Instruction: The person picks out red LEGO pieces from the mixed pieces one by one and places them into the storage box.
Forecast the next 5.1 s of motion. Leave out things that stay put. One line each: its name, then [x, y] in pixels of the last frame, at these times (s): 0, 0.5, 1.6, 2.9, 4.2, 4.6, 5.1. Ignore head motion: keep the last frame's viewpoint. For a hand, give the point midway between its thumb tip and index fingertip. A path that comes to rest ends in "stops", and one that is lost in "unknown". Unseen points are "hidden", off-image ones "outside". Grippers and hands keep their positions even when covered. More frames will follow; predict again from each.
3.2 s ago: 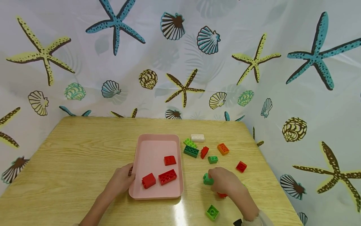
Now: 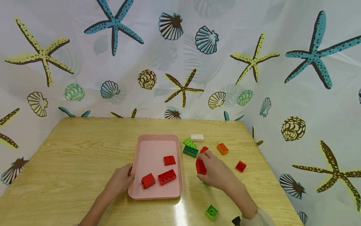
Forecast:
red square LEGO brick: [201, 166] [187, 165] [166, 161] [155, 168] stops
right hand: [197, 165] [184, 163] [167, 160] [157, 166] [155, 167] stops

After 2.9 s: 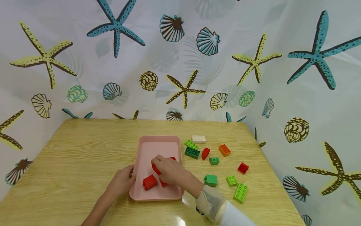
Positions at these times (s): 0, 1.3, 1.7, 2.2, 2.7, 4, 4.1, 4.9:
right hand: [159, 167] [156, 168] [156, 167] [156, 165] [155, 166] [161, 163] [162, 162] [173, 152]

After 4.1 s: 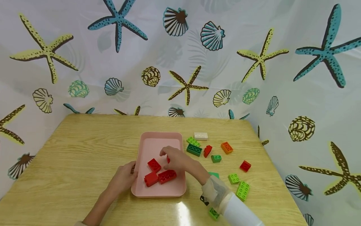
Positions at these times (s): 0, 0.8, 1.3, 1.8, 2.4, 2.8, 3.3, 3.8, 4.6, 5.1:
narrow red LEGO brick: [208, 151] [208, 151] [208, 151] [208, 151] [208, 151] [208, 151] [205, 149] [206, 150] [203, 143] [197, 139]
right hand: [164, 160] [175, 149] [185, 144] [195, 143] [202, 144] [205, 146] [205, 148] [205, 150] [202, 144] [197, 139]

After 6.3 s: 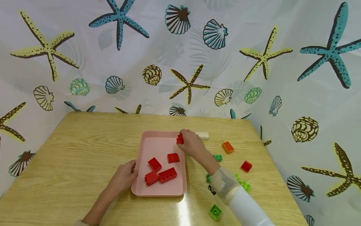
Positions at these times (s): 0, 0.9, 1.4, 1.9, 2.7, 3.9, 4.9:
narrow red LEGO brick: [180, 139] [174, 142] [173, 144] [172, 144] [172, 146] stops
right hand: [181, 138] [175, 141] [174, 142] [173, 142] [173, 143] [175, 143] [192, 150]

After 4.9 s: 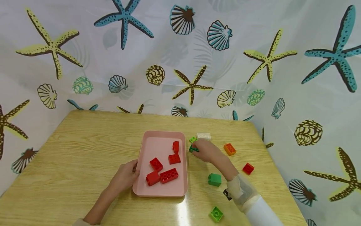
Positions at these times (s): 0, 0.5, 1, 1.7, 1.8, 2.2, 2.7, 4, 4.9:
small red square LEGO brick: [248, 169] [248, 169] [248, 169] [248, 169] [248, 169] [248, 169] [248, 172] hidden [237, 158]
right hand: [194, 151] [208, 151] [222, 151] [232, 154] [233, 154] [236, 158] [238, 160] [242, 166] [233, 155]

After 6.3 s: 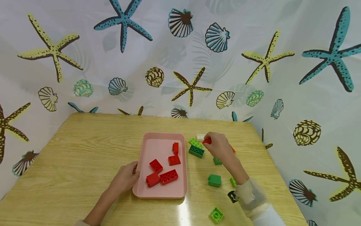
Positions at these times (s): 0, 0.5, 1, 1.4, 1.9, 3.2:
small red square LEGO brick: [207, 141] [198, 142] [190, 143] [186, 143] [180, 143] [168, 148]
right hand: [204, 141] [195, 142] [189, 142] [185, 142] [179, 142] [168, 147]

